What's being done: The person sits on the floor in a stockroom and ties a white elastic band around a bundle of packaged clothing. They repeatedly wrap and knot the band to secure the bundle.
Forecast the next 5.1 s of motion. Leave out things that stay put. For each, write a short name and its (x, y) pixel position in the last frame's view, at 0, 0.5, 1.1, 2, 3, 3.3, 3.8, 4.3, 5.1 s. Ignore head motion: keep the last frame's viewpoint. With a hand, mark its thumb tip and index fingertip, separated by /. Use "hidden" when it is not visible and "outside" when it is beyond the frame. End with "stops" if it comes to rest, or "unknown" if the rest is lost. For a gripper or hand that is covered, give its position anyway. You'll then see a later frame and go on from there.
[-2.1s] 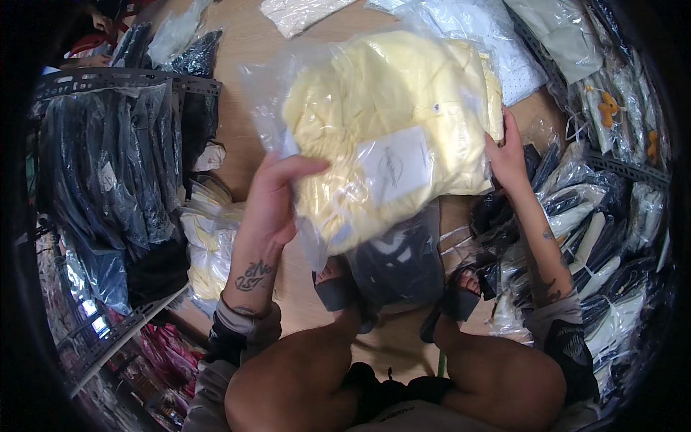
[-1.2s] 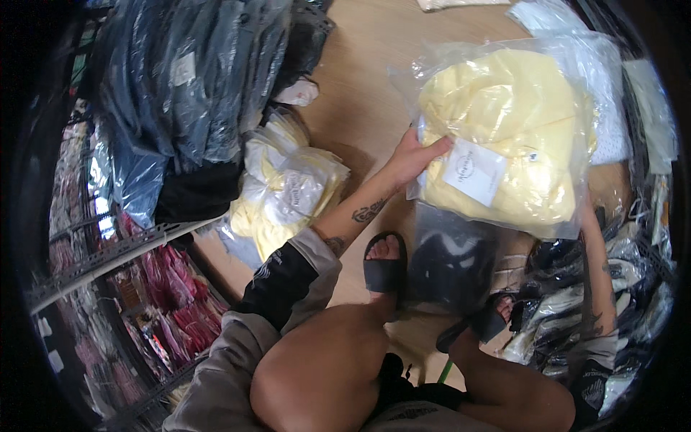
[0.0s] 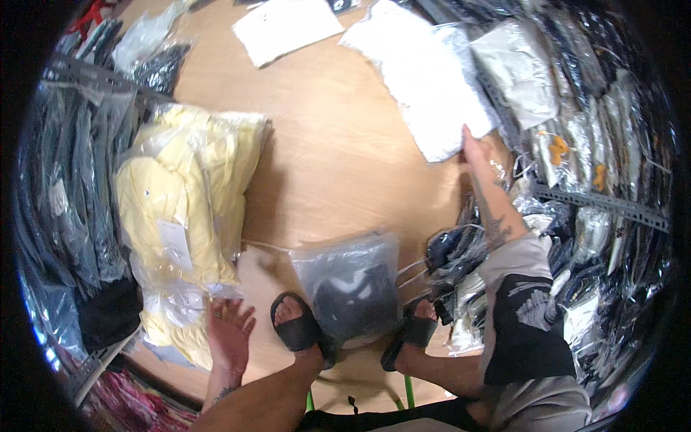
bagged white polka-dot garments: (443, 95) (451, 120) (534, 322) hidden hidden (577, 287) (530, 285) (474, 347) hidden
right hand: (463, 126)/(469, 136) (478, 119)/(477, 109) (576, 351)/(584, 318) unknown

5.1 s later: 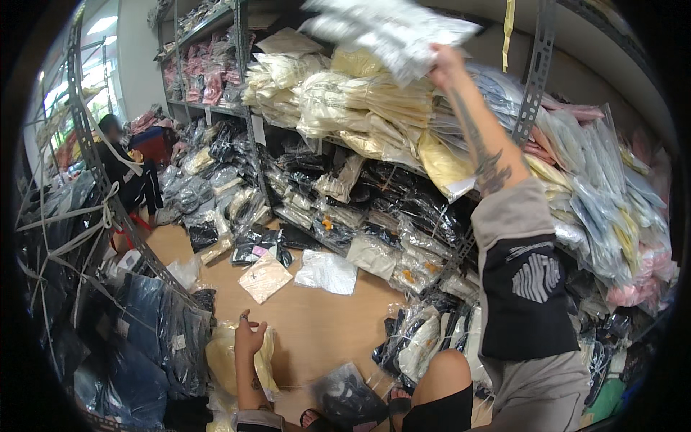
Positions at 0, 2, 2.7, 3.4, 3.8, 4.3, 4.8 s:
white elastic band: hidden (521, 417) (521, 417) (509, 417) (498, 415) (534, 384) (391, 370)
crumpled white paper: hidden outside outside (470, 422) (464, 423) (526, 404) hidden
left hand: (264, 325)/(246, 310) (253, 371)/(242, 360) (252, 373)/(240, 368) (266, 373)/(255, 366) (281, 374)/(271, 363) (299, 354)/(296, 344) (348, 342)/(348, 324)
right hand: (432, 40)/(422, 42) (371, 343)/(370, 338) outside (474, 427)/(482, 427) (465, 427)/(466, 430) (505, 375)/(501, 378) (371, 371)/(369, 367)

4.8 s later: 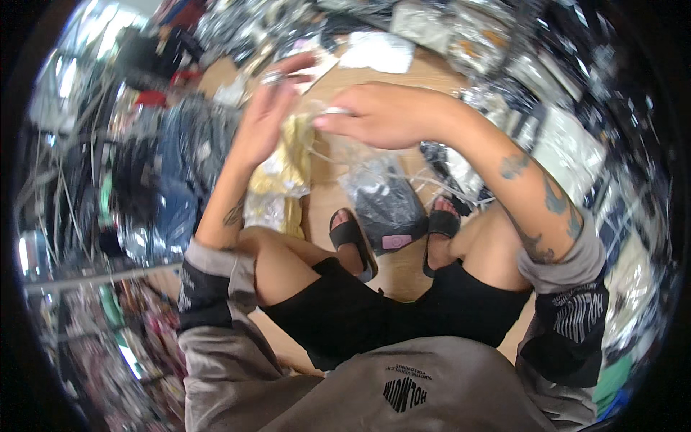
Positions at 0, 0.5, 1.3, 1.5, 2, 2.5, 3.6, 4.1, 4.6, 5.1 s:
white elastic band: (329, 113) (351, 123) (352, 86) (322, 108) (353, 94) (372, 79) (313, 120) (301, 129) (330, 110) (347, 93)
left hand: (304, 84)/(314, 62) (331, 101)/(347, 102) (318, 106)/(328, 105) (320, 95)/(335, 93) (328, 109)/(328, 112) (310, 112)/(297, 136) (288, 108)/(301, 72) (230, 116)/(234, 106) (219, 136)/(223, 129) (268, 120)/(266, 96)
right hand: (324, 124)/(347, 128) (311, 82)/(305, 74) (457, 30)/(466, 23) (420, 47)/(419, 8) (405, 68)/(408, 69) (468, 27)/(458, 42) (338, 134)/(332, 127) (394, 102)/(403, 110) (424, 81)/(438, 91) (394, 92)/(394, 99)

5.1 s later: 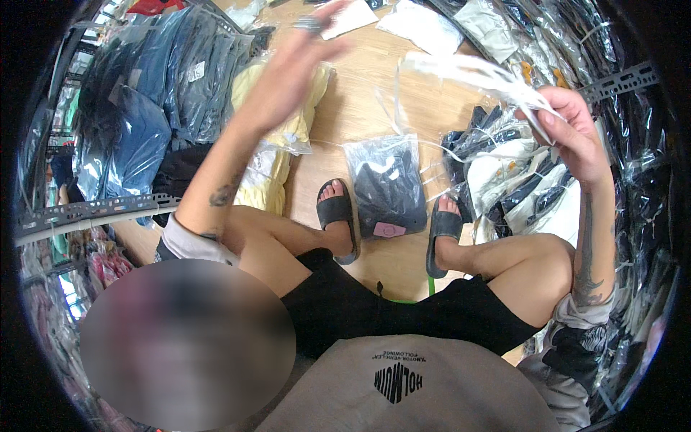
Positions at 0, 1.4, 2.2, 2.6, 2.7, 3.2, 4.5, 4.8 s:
white elastic band: (470, 73) (432, 76) (441, 101) (446, 113) (444, 116) (449, 108) (450, 113) (445, 90)
left hand: (337, 52)/(336, 20) (374, 91)/(386, 79) (389, 100)/(402, 106) (425, 120)/(439, 138) (425, 124)/(439, 138) (426, 143)/(420, 146) (445, 118)/(433, 108) (373, 40)/(396, 46)
right hand: (537, 112)/(516, 111) (548, 88)/(538, 96) (568, 65)/(564, 65) (455, 152)/(460, 119) (451, 145)/(458, 125) (459, 122)/(448, 111) (466, 149)/(460, 110) (483, 143)/(482, 120)

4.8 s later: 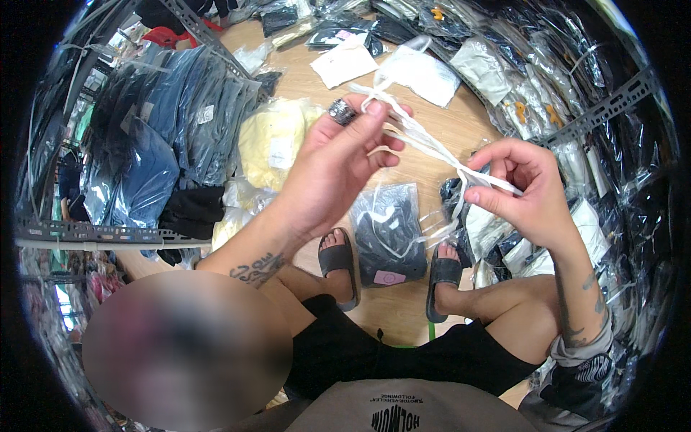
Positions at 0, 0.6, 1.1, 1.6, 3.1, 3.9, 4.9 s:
white elastic band: (437, 151) (412, 117) (436, 119) (473, 115) (458, 162) (460, 161) (498, 140)
left hand: (370, 106)/(392, 109) (293, 80)/(305, 112) (283, 84)/(297, 95) (254, 71)/(213, 66) (451, 179)/(456, 174) (439, 161)/(444, 128) (460, 174)/(436, 203)
right hand: (474, 198)/(473, 176) (506, 142)/(503, 143) (546, 112)/(532, 131) (530, 134)/(553, 125) (510, 156)/(493, 178) (474, 128)/(463, 137) (516, 100)/(507, 114)

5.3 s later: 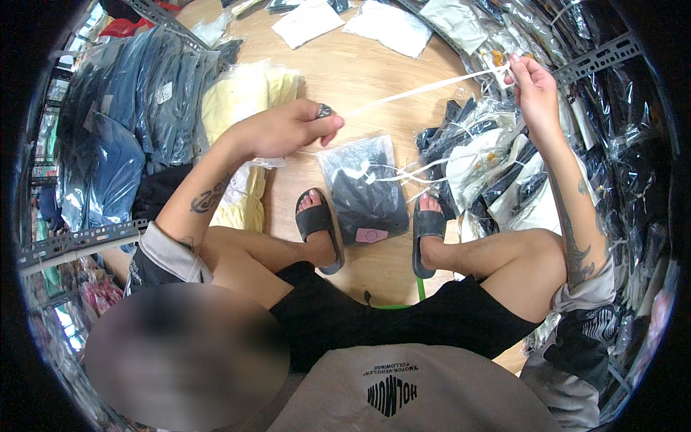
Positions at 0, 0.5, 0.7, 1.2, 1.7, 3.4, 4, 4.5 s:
white elastic band: (464, 81) (430, 115) (412, 120) (405, 127) (398, 117) (431, 64) (447, 63) (441, 132)
left hand: (343, 124)/(317, 147) (376, 84)/(381, 61) (410, 112)/(413, 93) (390, 138)/(386, 131) (391, 124)/(384, 122) (288, 91)/(297, 98) (249, 107)/(252, 102) (389, 136)/(400, 87)
right hand: (512, 56)/(504, 64) (440, 75)/(433, 88) (416, 93)/(412, 102) (407, 110)/(416, 123) (416, 116)/(413, 123) (536, 53)/(521, 42) (547, 55)/(535, 41) (499, 83)/(470, 44)

